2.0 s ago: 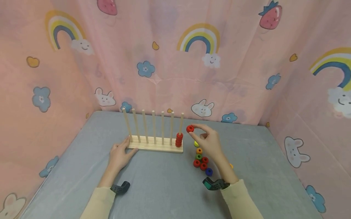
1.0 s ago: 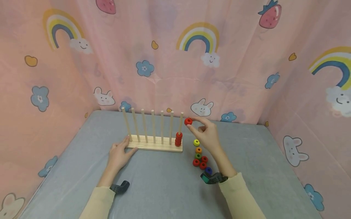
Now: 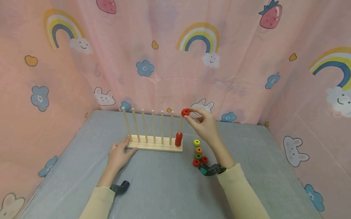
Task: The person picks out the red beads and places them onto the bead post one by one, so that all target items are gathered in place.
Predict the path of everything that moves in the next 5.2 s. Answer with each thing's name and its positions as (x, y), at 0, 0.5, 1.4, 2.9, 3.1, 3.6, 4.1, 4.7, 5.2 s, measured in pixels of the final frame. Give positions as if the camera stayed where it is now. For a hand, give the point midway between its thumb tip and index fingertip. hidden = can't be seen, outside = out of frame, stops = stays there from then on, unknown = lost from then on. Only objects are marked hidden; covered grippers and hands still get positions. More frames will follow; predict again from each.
red wooden bead: (185, 113) (182, 112) (182, 114) (182, 114) (181, 121) (180, 132) stops
right hand: (190, 113) (187, 112) (186, 115) (187, 114) (186, 115) (186, 115) (196, 121) (212, 136) (212, 150)

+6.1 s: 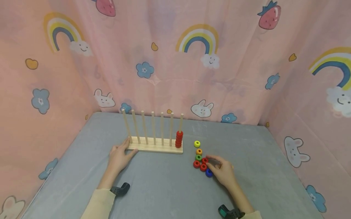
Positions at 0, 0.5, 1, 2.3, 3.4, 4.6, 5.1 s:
red wooden bead: (205, 161) (205, 161) (205, 161) (207, 158) (207, 147) (207, 132) (199, 128)
right hand: (210, 160) (210, 161) (210, 160) (211, 158) (211, 147) (211, 131) (204, 128)

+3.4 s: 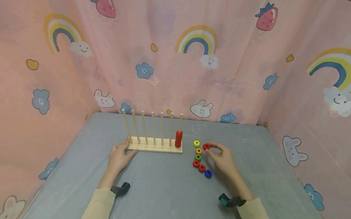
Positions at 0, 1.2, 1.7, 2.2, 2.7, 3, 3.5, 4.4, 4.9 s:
red wooden bead: (206, 147) (206, 131) (199, 128) (190, 125) (188, 119) (188, 114) (183, 112) (182, 114) (182, 115)
right hand: (210, 146) (210, 131) (203, 127) (194, 125) (192, 119) (192, 114) (188, 112) (186, 114) (186, 115)

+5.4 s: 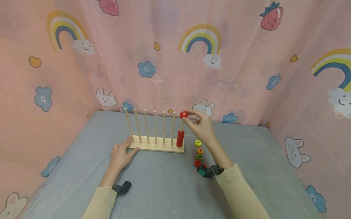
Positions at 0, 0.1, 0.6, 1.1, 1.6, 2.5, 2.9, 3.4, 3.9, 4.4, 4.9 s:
red wooden bead: (184, 114) (184, 114) (183, 118) (181, 129) stops
right hand: (188, 115) (188, 115) (187, 115) (188, 116) (189, 117) (208, 145) (210, 159) (208, 166) stops

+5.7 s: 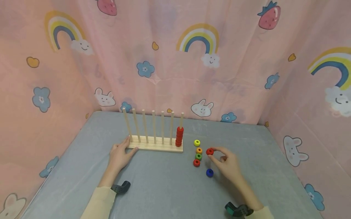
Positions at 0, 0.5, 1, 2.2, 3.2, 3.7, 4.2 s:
red wooden bead: (210, 151) (220, 139) (213, 135) (190, 123) (187, 113) (184, 112) (182, 112)
right hand: (213, 152) (223, 138) (217, 134) (194, 122) (192, 114) (188, 112) (187, 113)

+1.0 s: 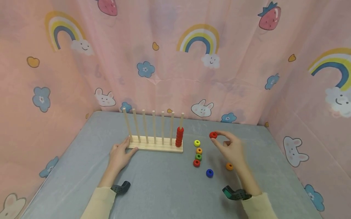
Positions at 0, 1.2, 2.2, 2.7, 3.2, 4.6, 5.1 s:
red wooden bead: (213, 135) (190, 123) (188, 113) (184, 112) (182, 113) (182, 115) (181, 126)
right hand: (217, 135) (194, 123) (192, 114) (188, 112) (187, 113) stops

